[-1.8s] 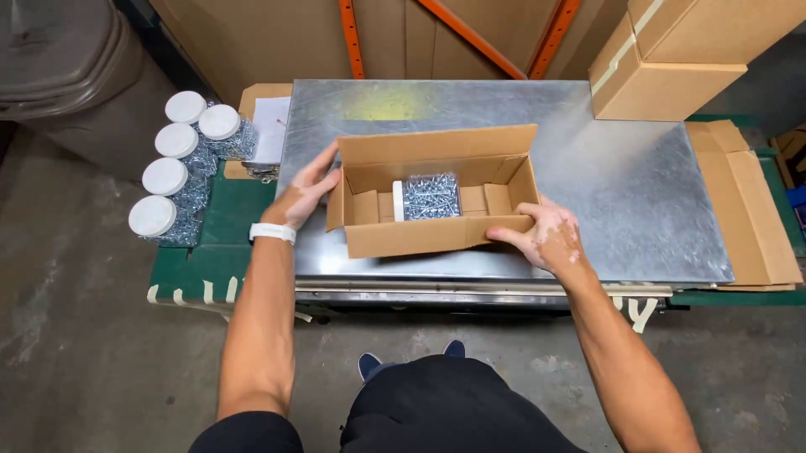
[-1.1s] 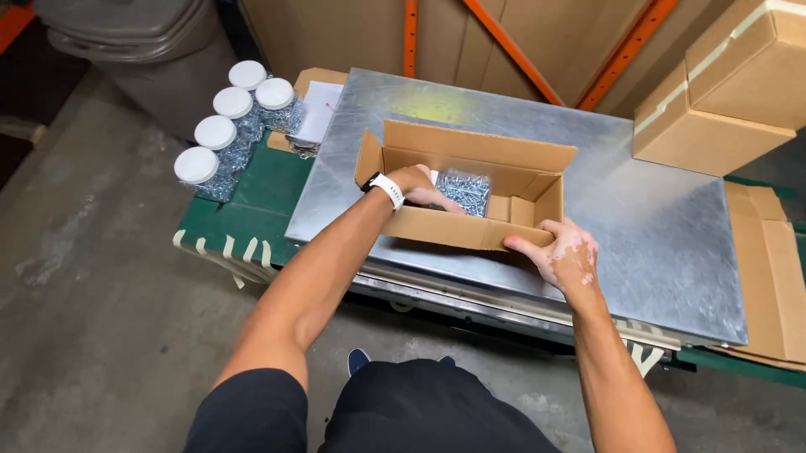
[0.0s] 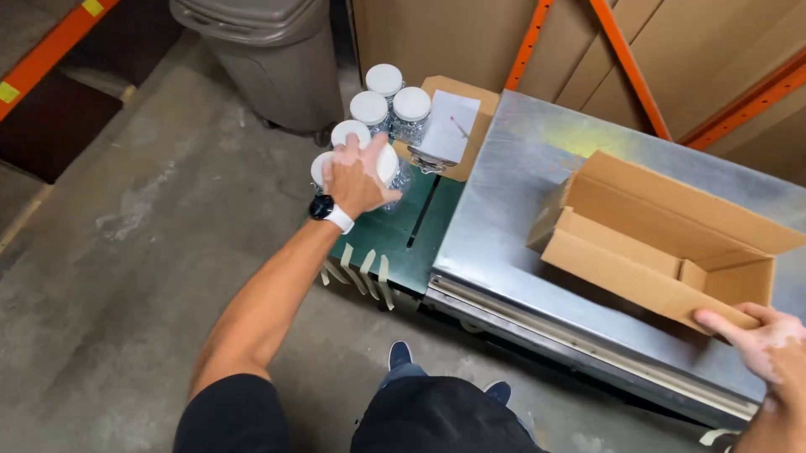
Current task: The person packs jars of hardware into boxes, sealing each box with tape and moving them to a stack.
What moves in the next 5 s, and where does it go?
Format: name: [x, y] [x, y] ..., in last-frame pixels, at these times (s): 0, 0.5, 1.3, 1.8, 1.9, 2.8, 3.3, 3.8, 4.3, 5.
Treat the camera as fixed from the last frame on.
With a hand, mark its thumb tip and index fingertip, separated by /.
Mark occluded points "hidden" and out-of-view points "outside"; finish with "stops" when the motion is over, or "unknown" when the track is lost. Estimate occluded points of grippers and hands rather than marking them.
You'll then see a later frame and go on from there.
long cardboard box: [661, 245] [676, 249] [657, 235] [764, 235] [725, 244] [688, 263] [645, 263] [645, 262] [656, 220] [641, 179]
white-lidded jar of screws: [388, 172] [378, 191] stops
long strip of masking tape: hidden hidden hidden outside outside [749, 255] [751, 266] [726, 262] outside hidden
left hand: [402, 194]/[383, 141] [396, 204]/[382, 162] [567, 272]/[567, 182] [616, 208]/[612, 225] [618, 233]/[597, 249] [581, 248]/[581, 247] [531, 189]/[524, 188] [538, 192]/[524, 187] [800, 163]/[785, 170] outside
right hand: [698, 311]/[717, 323] [711, 318]/[727, 334] [696, 312]/[713, 307] outside outside [805, 244]/[777, 256] [710, 339]/[763, 269] [697, 335]/[743, 285] [657, 291]/[733, 264] [631, 258]/[707, 236]

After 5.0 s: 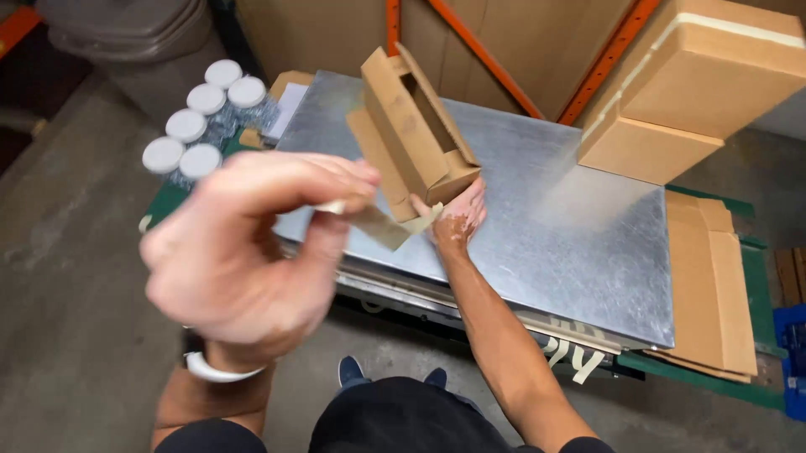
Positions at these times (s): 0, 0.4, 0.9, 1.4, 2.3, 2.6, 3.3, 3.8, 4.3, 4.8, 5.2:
long cardboard box: [413, 132] [420, 133] [431, 153] [436, 181] [445, 203] [440, 205] [414, 169] [404, 204] [421, 227] [440, 184] [418, 222]
long strip of masking tape: [384, 226] [261, 311] [177, 325] [230, 291] [248, 265] [244, 249] stops
left hand: [341, 180]/[344, 180] [216, 254]/[206, 235] [202, 298]/[207, 299] [255, 273]/[256, 275] [269, 249]/[266, 250] [273, 253]/[261, 219] [257, 193]/[248, 194] [326, 142]/[331, 135] [372, 202]/[349, 159] [322, 210]/[357, 155] [373, 306]/[388, 254]
right hand: [421, 203]/[479, 177] [416, 201]/[488, 178] [413, 201]/[471, 192] [408, 206]/[472, 210] [416, 210]/[470, 210] [412, 210]/[463, 210] [396, 221]/[465, 207] [440, 265]/[484, 209] [501, 228]/[521, 205] [506, 208]/[555, 170] [586, 268]/[582, 257]

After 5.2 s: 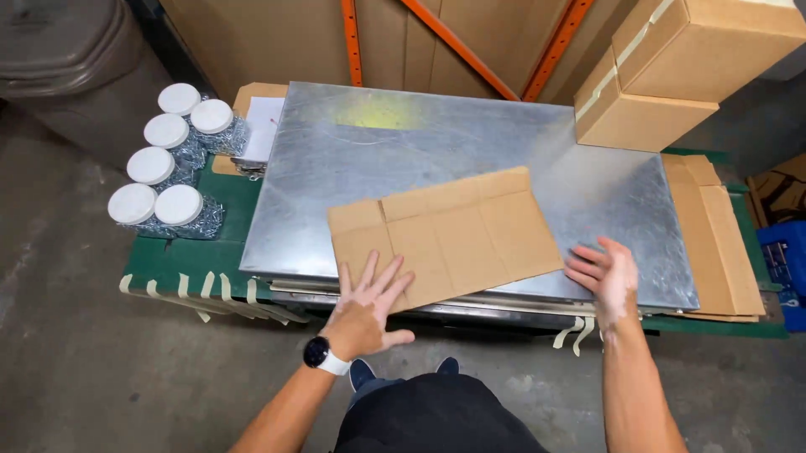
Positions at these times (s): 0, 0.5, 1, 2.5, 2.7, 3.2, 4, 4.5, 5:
long cardboard box: [443, 239] [455, 249] outside [716, 248] stops
small cardboard box: [703, 48] [703, 48] hidden outside [706, 106] [426, 213] [410, 211] [402, 220] [414, 220]
short strip of masking tape: [649, 23] [649, 23] hidden outside [617, 94] [434, 201] [425, 192] stops
left hand: [412, 334]/[414, 275] [387, 308]/[403, 273] [418, 268]/[414, 260] [656, 11]/outside [543, 157]/[526, 118] [402, 258]/[386, 241] [358, 191]/[365, 192] [363, 162]/[355, 159] [376, 158]/[373, 160]
right hand: [608, 251]/[599, 239] [538, 249]/[540, 248] [790, 318]/outside outside/[800, 44] [694, 111]/[677, 96] [473, 190]/[481, 191] [454, 243]/[487, 224] [424, 273]/[496, 190] [419, 276]/[498, 203]

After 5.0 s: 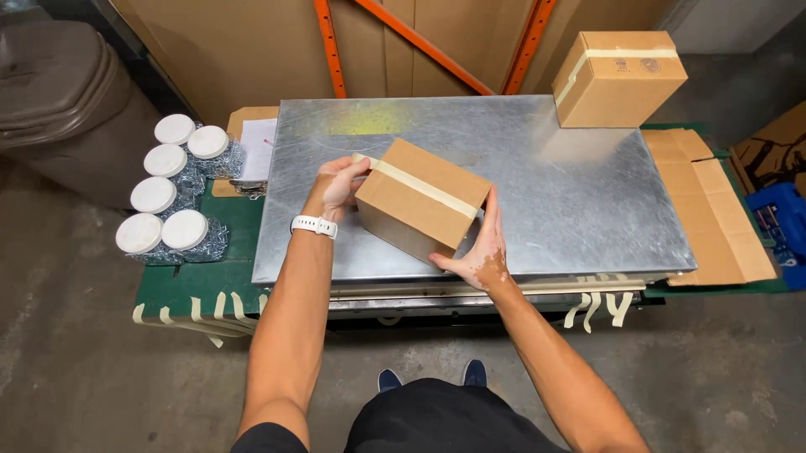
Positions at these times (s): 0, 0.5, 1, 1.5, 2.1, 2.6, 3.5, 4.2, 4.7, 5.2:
small cardboard box: [422, 201] [453, 195] [456, 178] [480, 189] [474, 207] [431, 217] [352, 225] [349, 235] [343, 221] [413, 217]
short strip of masking tape: [422, 186] [457, 171] [543, 235] [509, 213] [548, 259] [397, 307] [310, 342] [303, 318] hidden hidden
left hand: [374, 158]/[371, 161] [432, 136]/[437, 138] [522, 226]/[532, 229] [483, 172]/[488, 175] [507, 173]/[505, 178] [385, 266]/[375, 249] [307, 317]/[310, 319] [302, 306]/[297, 312] [330, 303]/[301, 298] [366, 165]/[364, 142]
right hand: [428, 264]/[495, 186] [407, 250]/[487, 189] [441, 224]/[482, 191] [448, 234]/[492, 170] [454, 228]/[461, 178] [475, 208]/[468, 174] [437, 182]/[444, 167] [438, 178]/[443, 174] [411, 210]/[447, 167] [439, 249]/[430, 233]

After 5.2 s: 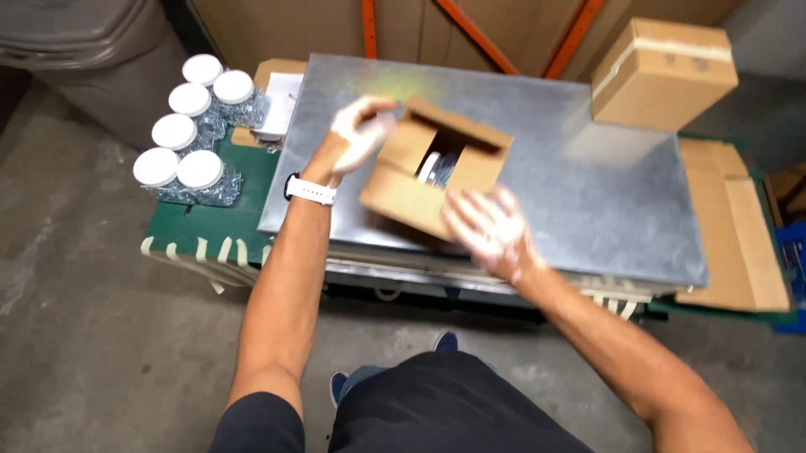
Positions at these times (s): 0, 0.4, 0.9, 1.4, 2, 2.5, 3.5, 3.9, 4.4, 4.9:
small cardboard box: [435, 170] [477, 154] [467, 145] [460, 139] [463, 139] [427, 143] [409, 113] [387, 100] [408, 121] [540, 109]
white-lidded jar of screws: [438, 170] [438, 170] [438, 170] [438, 170] [464, 179] [373, 86] [246, 175] [247, 176] stops
left hand: [391, 128]/[391, 104] [414, 135]/[392, 109] [382, 144]/[391, 124] [422, 106]/[413, 84] [439, 208]/[430, 174] [404, 124]/[389, 52] [274, 200]/[275, 165] [276, 199]/[275, 162] [389, 192]/[391, 146] [379, 123]/[413, 159]
right hand: [452, 225]/[445, 207] [432, 234]/[443, 183] [474, 231]/[480, 201] [478, 216]/[486, 210] [479, 215]/[489, 206] [477, 211]/[490, 205] [480, 208]/[497, 205] [465, 202]/[484, 189] [491, 212]/[540, 156] [519, 187]/[561, 119]

